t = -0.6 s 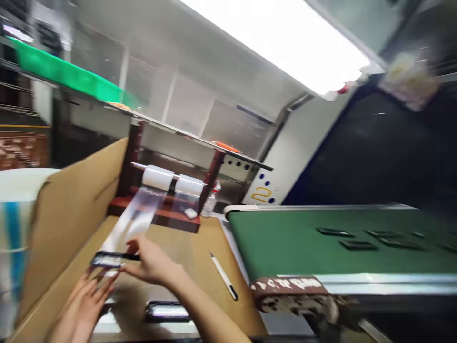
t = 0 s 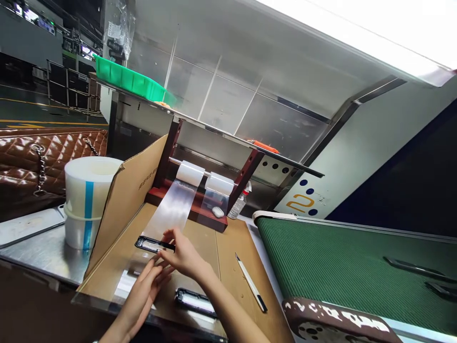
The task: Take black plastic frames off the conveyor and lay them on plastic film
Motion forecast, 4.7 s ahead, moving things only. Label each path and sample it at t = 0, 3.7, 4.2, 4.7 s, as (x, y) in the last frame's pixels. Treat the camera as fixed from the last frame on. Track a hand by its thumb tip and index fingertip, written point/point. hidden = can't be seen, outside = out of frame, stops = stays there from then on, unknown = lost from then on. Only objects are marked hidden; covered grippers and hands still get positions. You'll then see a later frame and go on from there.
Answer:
black plastic frame: (444, 292) outside (456, 288) hidden
right hand: (159, 254)/(163, 236) (392, 269)/(399, 265) (384, 265)/(385, 258) (376, 228)/(384, 212)

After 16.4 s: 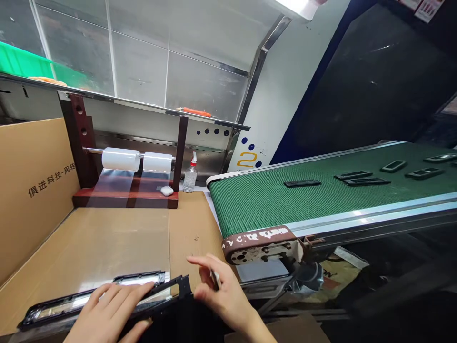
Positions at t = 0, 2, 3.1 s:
black plastic frame: (151, 298) (161, 260) (148, 266)
white trimming knife: (214, 279) (186, 259) (179, 265)
right hand: (191, 292)/(187, 272) (172, 272)/(171, 253) (165, 278)/(166, 251)

